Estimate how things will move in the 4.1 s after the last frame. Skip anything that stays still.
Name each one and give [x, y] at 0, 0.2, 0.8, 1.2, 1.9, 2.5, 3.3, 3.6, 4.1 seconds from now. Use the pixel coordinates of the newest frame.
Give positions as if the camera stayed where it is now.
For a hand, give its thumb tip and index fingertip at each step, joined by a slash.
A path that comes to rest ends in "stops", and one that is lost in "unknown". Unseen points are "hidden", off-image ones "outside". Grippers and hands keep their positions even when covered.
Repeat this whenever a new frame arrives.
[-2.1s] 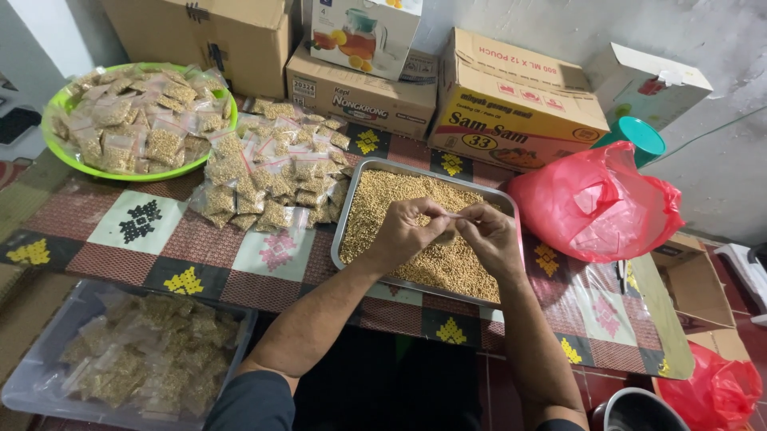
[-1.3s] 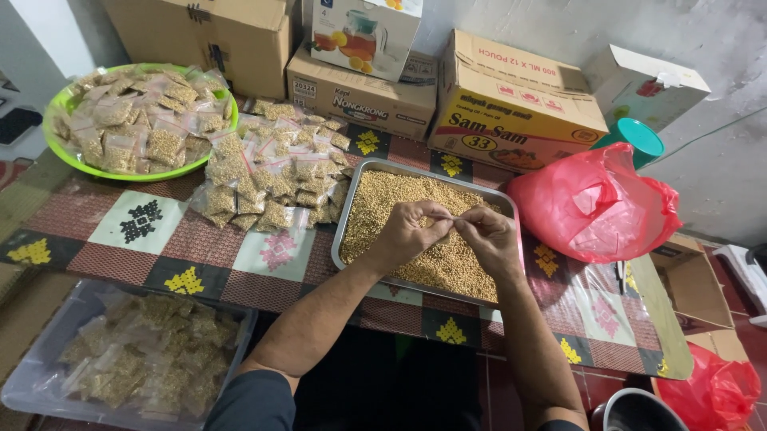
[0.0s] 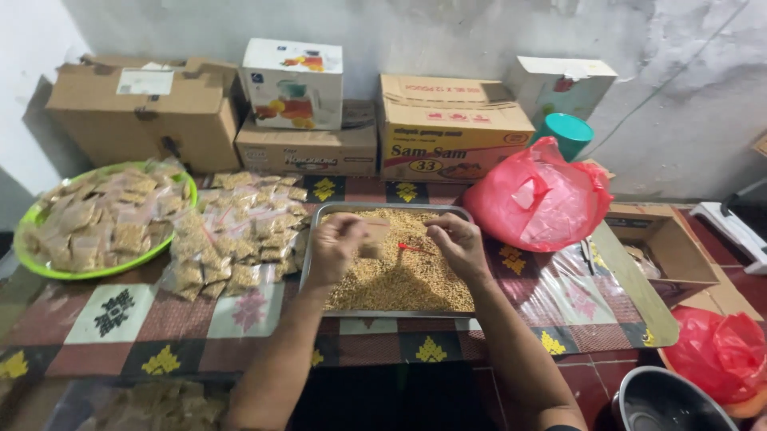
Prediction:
small clear zip bag of grain: [370, 239] [302, 207] hidden hidden hidden hidden hidden hidden hidden
small clear zip bag: hidden hidden hidden hidden [532, 172] [404, 210] [396, 218] [392, 229] [385, 225]
left hand: [374, 227]/[374, 225] [297, 197]/[302, 194] [284, 199]/[286, 194] [285, 199]/[288, 194] [327, 183]/[335, 181] [385, 210]/[387, 221] [409, 234]/[385, 191] [406, 238]/[394, 208] [400, 234]/[392, 208]
right hand: [428, 227]/[424, 224] [533, 207]/[516, 202] [537, 203]/[532, 185] [536, 202]/[542, 193] [559, 163]/[559, 158] [427, 203]/[428, 206] [413, 208]/[416, 220] [393, 218]/[401, 229] [397, 222]/[396, 213]

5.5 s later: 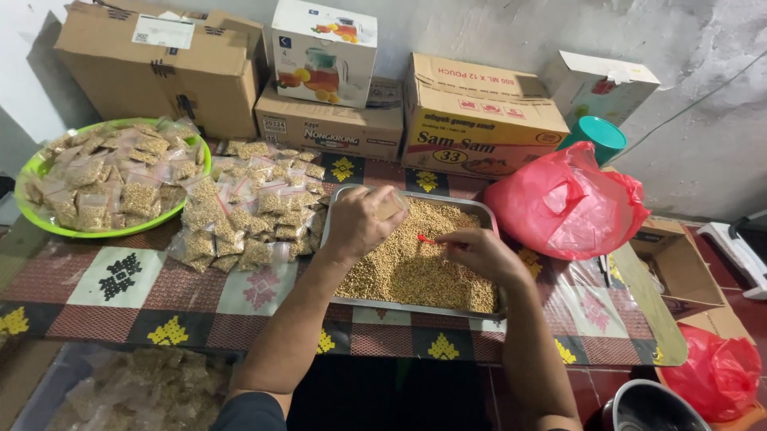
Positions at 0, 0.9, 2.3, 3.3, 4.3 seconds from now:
small clear zip bag: [389, 207] [408, 232] [409, 229] [423, 235] [432, 245]
red plastic spoon: [431, 241] [460, 219] [440, 218] [418, 267] [418, 267]
left hand: [401, 213]/[390, 193] [413, 241]/[405, 221] [412, 243]/[407, 225] [428, 232]/[427, 223] [438, 244]/[443, 244]
right hand: [449, 258]/[440, 242] [473, 209]/[472, 208] [467, 212]/[465, 208] [431, 243]/[428, 237] [435, 238]/[438, 236]

